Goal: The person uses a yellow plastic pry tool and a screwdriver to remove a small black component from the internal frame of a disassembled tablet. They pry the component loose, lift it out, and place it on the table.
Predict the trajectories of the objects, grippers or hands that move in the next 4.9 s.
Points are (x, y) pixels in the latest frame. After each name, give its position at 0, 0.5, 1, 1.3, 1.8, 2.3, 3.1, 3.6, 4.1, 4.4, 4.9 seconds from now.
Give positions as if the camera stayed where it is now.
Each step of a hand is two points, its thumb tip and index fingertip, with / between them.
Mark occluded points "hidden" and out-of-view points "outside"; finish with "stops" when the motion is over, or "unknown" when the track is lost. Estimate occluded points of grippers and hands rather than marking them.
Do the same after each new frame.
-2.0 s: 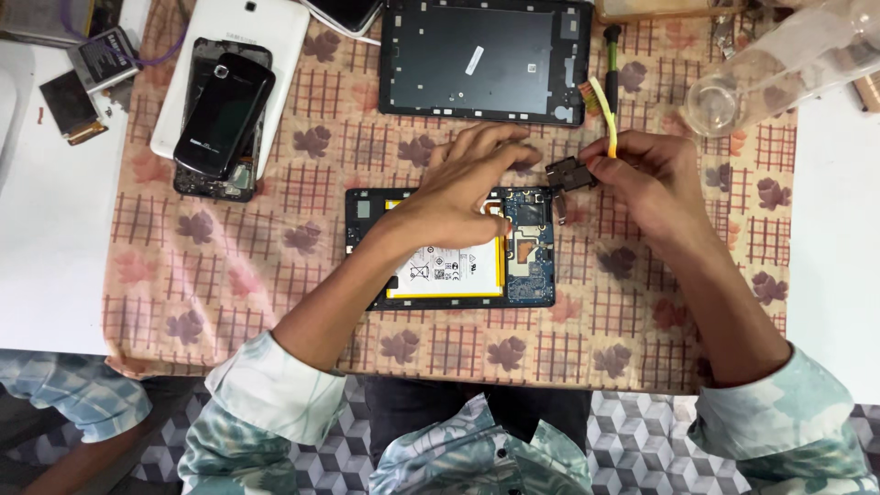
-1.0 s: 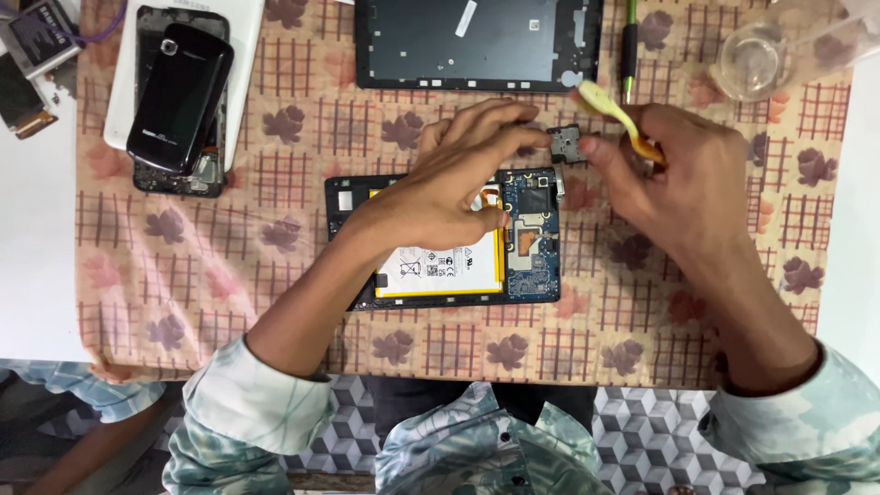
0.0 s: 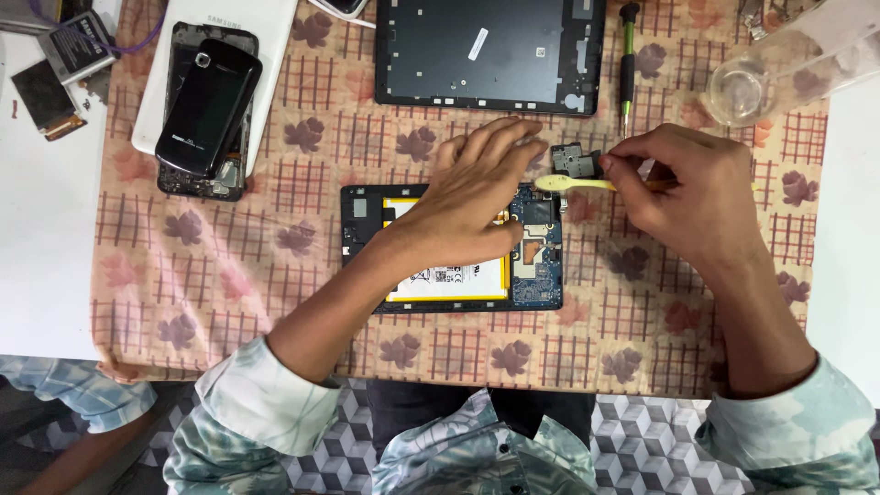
yellow toothbrush: (626, 186) (622, 181) (629, 184) (628, 184) (633, 177) (629, 181) (602, 214) (600, 231) (607, 222) stops
left hand: (508, 233)/(537, 139) (522, 233)/(552, 150) (510, 226)/(550, 154) (521, 238)/(546, 163) (510, 231)/(560, 170) (511, 243)/(551, 160) (498, 246)/(527, 150) (481, 239)/(527, 144) (478, 253)/(532, 143) (517, 267)/(523, 135) (501, 235)/(525, 134)
right hand: (616, 160)/(620, 153) (613, 151)/(621, 147) (620, 152)/(624, 154) (618, 153)/(624, 150) (625, 146)/(626, 147) (617, 151)/(624, 165) (569, 214)/(575, 202) (568, 249)/(562, 242) (578, 234)/(568, 224) (581, 242)/(567, 224) (580, 225)/(573, 219)

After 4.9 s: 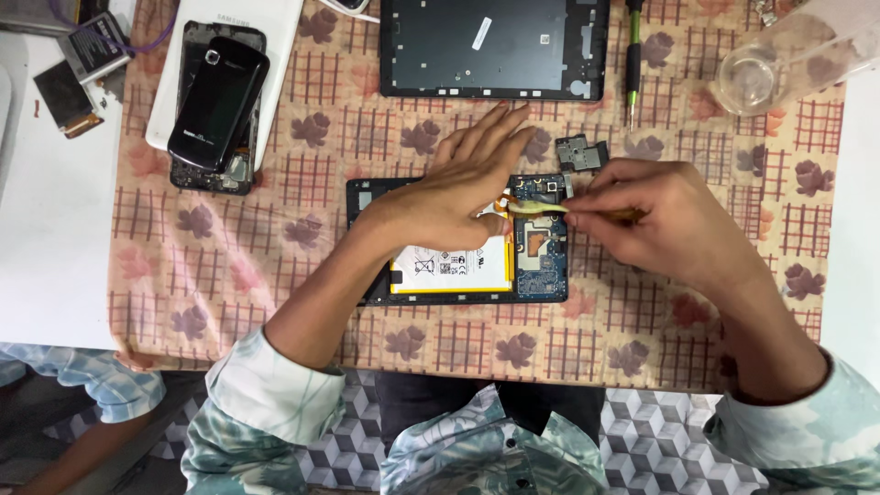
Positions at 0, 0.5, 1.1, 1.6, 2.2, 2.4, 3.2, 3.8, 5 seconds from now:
yellow toothbrush: (610, 213) (602, 277) (607, 256) (596, 251) (597, 242) (610, 255) (580, 288) (555, 289) (539, 292)
left hand: (501, 229)/(523, 126) (489, 233)/(524, 128) (492, 234)/(525, 124) (492, 234)/(524, 124) (524, 260)/(506, 115) (508, 236)/(510, 116) (517, 239)/(525, 124) (500, 237)/(524, 124) (479, 231)/(520, 119)
right hand: (580, 217)/(573, 212) (584, 285)/(545, 255) (592, 260)/(550, 239) (581, 256)/(543, 237) (581, 245)/(551, 223) (592, 250)/(553, 222) (560, 307)/(540, 234) (543, 306)/(525, 241) (562, 314)/(531, 260)

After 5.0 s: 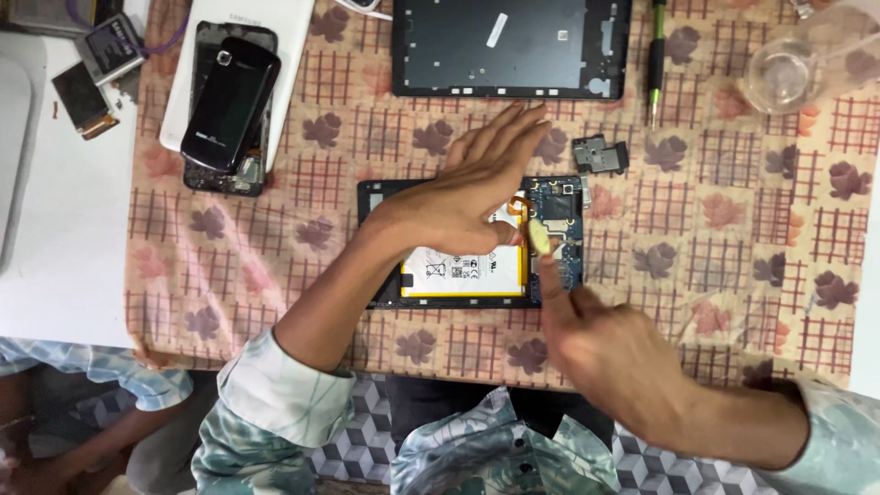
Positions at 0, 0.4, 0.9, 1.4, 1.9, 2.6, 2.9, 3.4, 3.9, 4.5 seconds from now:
yellow toothbrush: (555, 296) (552, 309) (550, 430) (511, 413) stops
left hand: (495, 232)/(539, 117) (516, 238)/(540, 116) (513, 236)/(542, 122) (531, 220)/(543, 112) (529, 221)/(545, 114) (519, 225)/(541, 117) (524, 223)/(545, 124) (525, 226)/(542, 122) (512, 231)/(547, 126) (512, 226)/(550, 126)
right hand: (579, 319)/(548, 262) (561, 338)/(542, 258) (561, 449)/(504, 403) (480, 421)/(446, 409) (482, 415)/(452, 406) (477, 418)/(446, 407) (477, 421)/(446, 407) (479, 417)/(451, 408) stops

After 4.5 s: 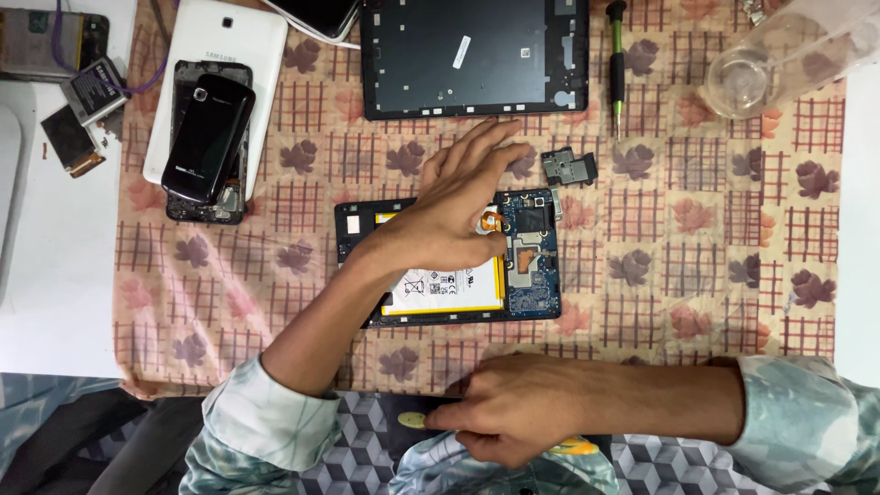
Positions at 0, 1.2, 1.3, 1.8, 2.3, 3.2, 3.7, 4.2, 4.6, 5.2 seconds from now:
yellow toothbrush: (496, 433) (496, 437) (496, 436) (496, 434) (491, 436) (494, 430) (489, 434) (556, 336) (536, 331) (524, 282)
left hand: (490, 245)/(522, 147) (505, 263)/(520, 145) (508, 259)/(519, 144) (506, 258)/(518, 142) (492, 250)/(521, 150) (510, 258)/(525, 148) (500, 225)/(525, 148) (491, 222)/(540, 154) (493, 216)/(538, 146) (491, 221)/(538, 146)
right hand: (470, 442)/(441, 430) (469, 445)/(439, 434) (469, 443)/(439, 433) (470, 441)/(438, 429) (463, 446)/(431, 433) (467, 438)/(438, 426) (477, 444)/(439, 419) (546, 340)/(540, 294) (512, 353)/(524, 287) (511, 289)/(511, 241)

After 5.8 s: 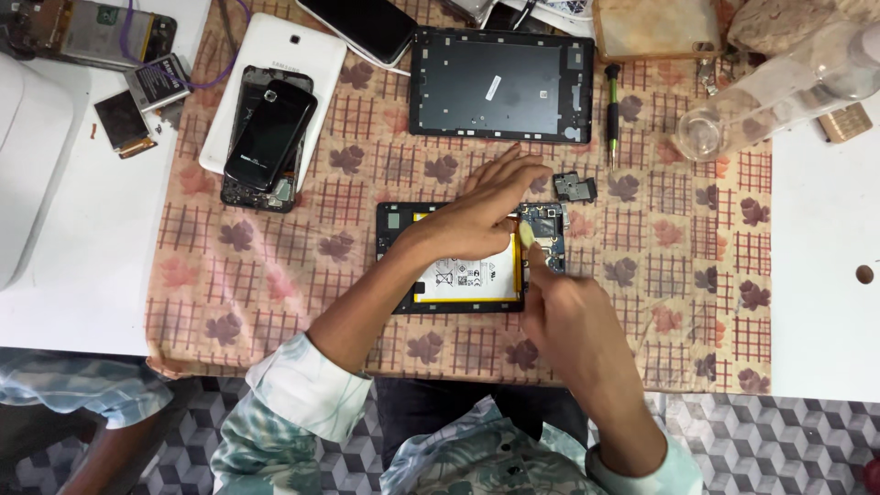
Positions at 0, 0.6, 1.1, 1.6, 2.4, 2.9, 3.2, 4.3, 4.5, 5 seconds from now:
yellow toothbrush: (545, 289) (550, 336) (550, 336) (576, 303) (591, 300) (550, 316) (551, 311) (593, 312) (584, 300) (592, 287)
left hand: (504, 229)/(548, 169) (507, 223)/(549, 167) (509, 222)/(548, 170) (522, 241)/(544, 166) (527, 235)/(544, 168) (522, 233)/(545, 168) (529, 242)/(542, 160) (522, 229)/(552, 169) (521, 242)/(546, 169) (523, 230)/(549, 163)
right hand: (538, 294)/(534, 252) (539, 343)/(535, 299) (538, 345)/(536, 300) (568, 283)/(563, 249) (569, 276)/(566, 300) (528, 291)/(536, 258) (525, 290)/(536, 256) (582, 312)/(564, 275) (574, 293)/(563, 272) (586, 285)/(583, 266)

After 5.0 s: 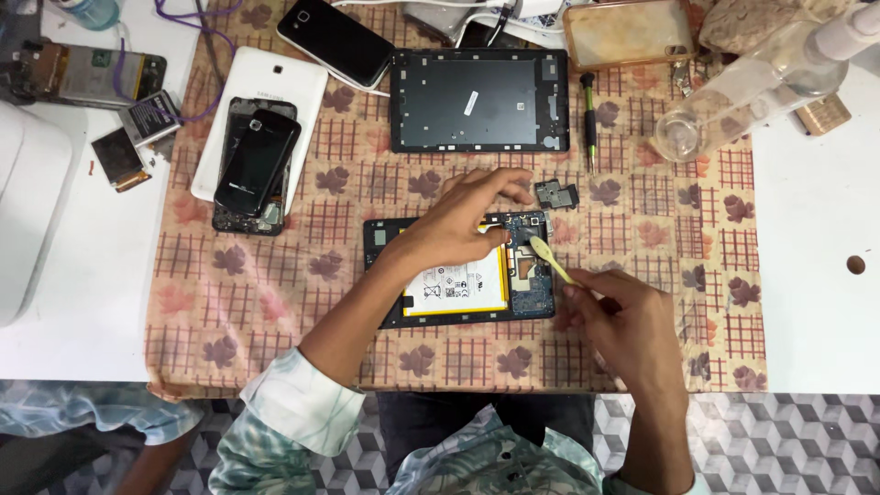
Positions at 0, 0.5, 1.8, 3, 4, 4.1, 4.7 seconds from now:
yellow toothbrush: (580, 294) (601, 267) (626, 254) hidden hidden hidden hidden
green and black screwdriver: (590, 122) (590, 122) (590, 122) (602, 203) (605, 197) (598, 197) (579, 210)
left hand: (509, 240)/(531, 174) (517, 225)/(527, 184) (525, 231)/(525, 206) (518, 225)/(528, 192) (507, 235)/(534, 180) stops
right hand: (574, 292)/(571, 273) (591, 262)/(593, 251) (619, 152)/(627, 155) (579, 204)/(562, 210) (582, 195)/(555, 206) (578, 194)/(550, 202) (555, 205)/(538, 210)

